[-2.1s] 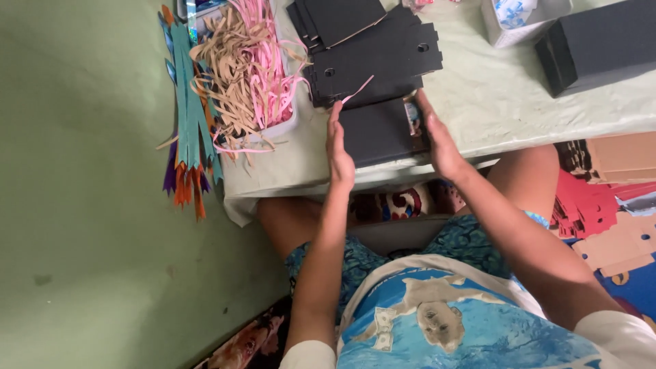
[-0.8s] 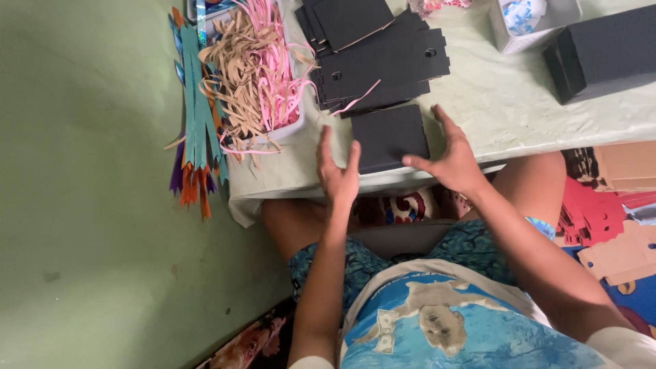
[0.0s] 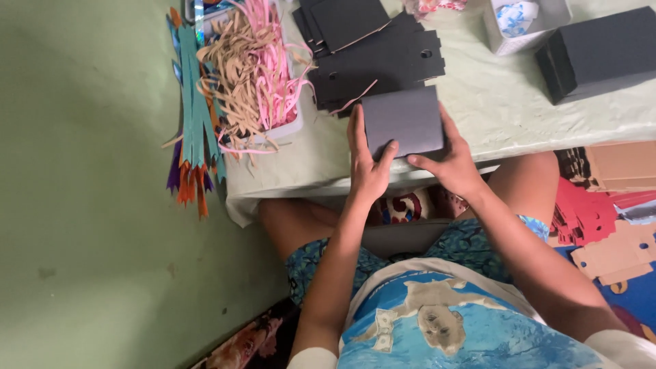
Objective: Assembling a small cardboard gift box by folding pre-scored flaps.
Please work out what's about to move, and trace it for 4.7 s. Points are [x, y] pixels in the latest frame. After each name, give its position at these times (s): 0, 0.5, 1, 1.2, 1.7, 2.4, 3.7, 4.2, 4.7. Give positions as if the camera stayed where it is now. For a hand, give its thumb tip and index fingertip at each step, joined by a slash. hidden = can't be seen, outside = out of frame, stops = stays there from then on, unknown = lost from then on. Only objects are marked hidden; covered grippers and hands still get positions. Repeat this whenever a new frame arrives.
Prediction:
black cardboard gift box: [403, 123] [385, 164] [377, 181] [373, 188] [382, 202] [379, 195] [345, 211] [348, 215] [351, 211]
left hand: [393, 143]/[358, 105] [384, 184]/[336, 145] [379, 192]/[353, 177] [385, 197]/[352, 180] [390, 213]/[361, 186] [360, 182]/[341, 158] [335, 200]/[309, 190] [326, 205]/[297, 198] [324, 209]/[292, 204]
right hand: [405, 160]/[436, 101] [399, 186]/[423, 131] [395, 191]/[418, 150] [396, 197]/[416, 168] [428, 192]/[418, 179] [411, 205]/[402, 168] [394, 253]/[394, 241] [400, 239]/[398, 237] [389, 242]/[395, 223]

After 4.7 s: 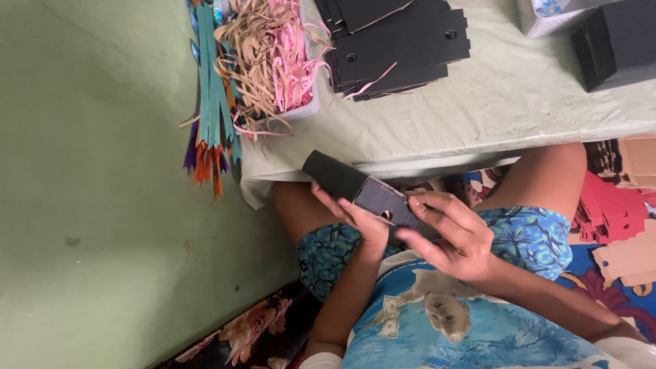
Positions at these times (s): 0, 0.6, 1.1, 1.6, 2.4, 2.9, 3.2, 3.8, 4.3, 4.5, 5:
black cardboard gift box: [364, 195] [371, 171] [378, 158] [409, 160] [405, 161] [400, 159] [419, 141] [458, 109] outside outside outside
left hand: [337, 193]/[306, 187] [382, 177]/[316, 177] [400, 162]/[335, 152] [389, 159]/[356, 145] [396, 165]/[385, 154] [397, 161]/[378, 145] [399, 163]/[374, 136] [432, 155]/[409, 108] [397, 119]/[391, 109] [398, 118]/[392, 110] [396, 123]/[390, 113]
right hand: [401, 227]/[409, 207] [421, 188]/[432, 167] [425, 174]/[431, 155] [442, 148]/[444, 128] [435, 147]/[433, 138] [432, 146]/[433, 128] [455, 137]/[460, 121] [461, 126]/[496, 90] outside outside outside

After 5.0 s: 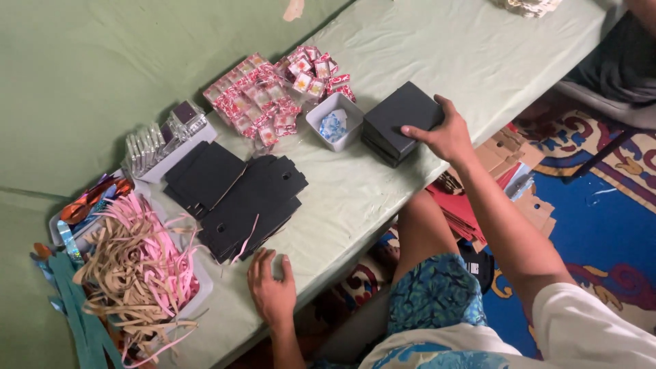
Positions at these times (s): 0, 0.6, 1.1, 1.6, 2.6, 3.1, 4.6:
black cardboard gift box: [405, 118] [405, 114] [379, 141] stops
black and brown cardboard box blank: [254, 202] [254, 202] [254, 202] [254, 202] [254, 202] [254, 202] [268, 212]
pink ribbon strand: [249, 237] [249, 237] [249, 237] [249, 237] [205, 256] hidden hidden
left hand: [284, 258]/[275, 252] [284, 258]/[277, 252] [285, 254]/[276, 251] [285, 252]/[275, 251] [213, 253]/[215, 247] [190, 249]/[152, 240] [240, 259]/[218, 254]
right hand: [403, 130]/[438, 97] [406, 126]/[433, 96] [337, 211]/[337, 191] [306, 244]/[305, 230] [287, 232]/[280, 210] [287, 232]/[279, 209] [304, 197]/[318, 163]

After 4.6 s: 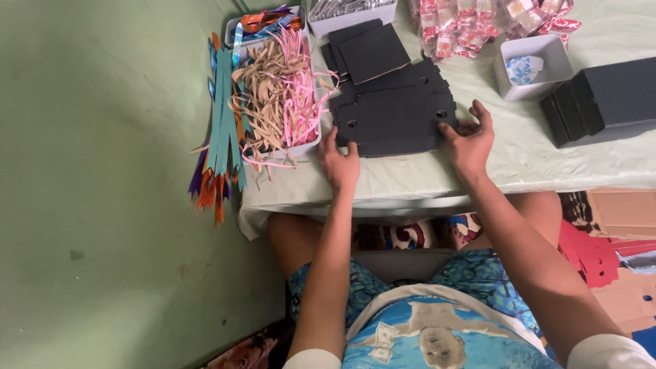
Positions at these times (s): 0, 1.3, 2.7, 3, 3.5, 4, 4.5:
black and brown cardboard box blank: [396, 120] [405, 118] [397, 129] [393, 134] [391, 133] [394, 134] [387, 125]
left hand: [349, 145]/[336, 128] [341, 147]/[342, 126] [360, 140]/[341, 135] [348, 147]/[341, 122] [337, 143]/[340, 134] [354, 147]/[348, 145] [364, 153]/[346, 141]
right hand: [439, 125]/[476, 101] [451, 137]/[458, 103] [450, 127]/[454, 108] [439, 134]/[441, 112] [437, 137]/[448, 114] [434, 133]/[441, 126] [431, 135]/[445, 126]

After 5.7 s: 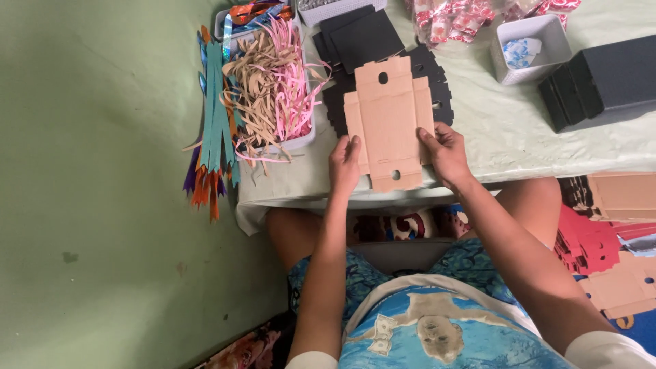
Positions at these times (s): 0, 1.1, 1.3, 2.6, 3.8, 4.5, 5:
black and brown cardboard box blank: [390, 125] [387, 125] [386, 130] [387, 127] [389, 143] [392, 146] [393, 147]
left hand: [354, 141]/[358, 148] [372, 149]/[350, 118] [369, 143]/[355, 118] [367, 151]/[348, 119] [365, 144]/[350, 117] [378, 155]/[360, 119] [376, 161]/[362, 121]
right hand: [418, 130]/[417, 129] [408, 143]/[419, 116] [407, 142]/[410, 125] [425, 144]/[419, 116] [418, 137]/[422, 107] [406, 149]/[416, 107] [414, 158]/[417, 107]

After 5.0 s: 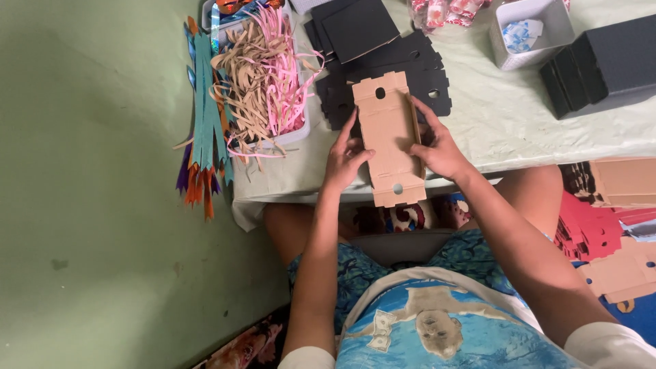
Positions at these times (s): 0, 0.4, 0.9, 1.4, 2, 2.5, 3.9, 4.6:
black and brown cardboard box blank: [388, 139] [389, 141] [389, 141] [392, 148] [390, 154] [389, 159] [386, 142] [388, 163]
left hand: [372, 154]/[356, 113] [369, 158]/[359, 114] [366, 158]/[355, 115] [375, 147]/[358, 112] [370, 147]/[347, 118] [369, 143]/[360, 126] [357, 136]/[351, 122] [364, 138]/[364, 133]
right hand: [410, 150]/[412, 97] [413, 151]/[411, 101] [413, 149]/[409, 103] [414, 137]/[414, 100] [410, 131]/[409, 113] [415, 128]/[417, 120] [415, 132]/[416, 106] [415, 123]/[409, 126]

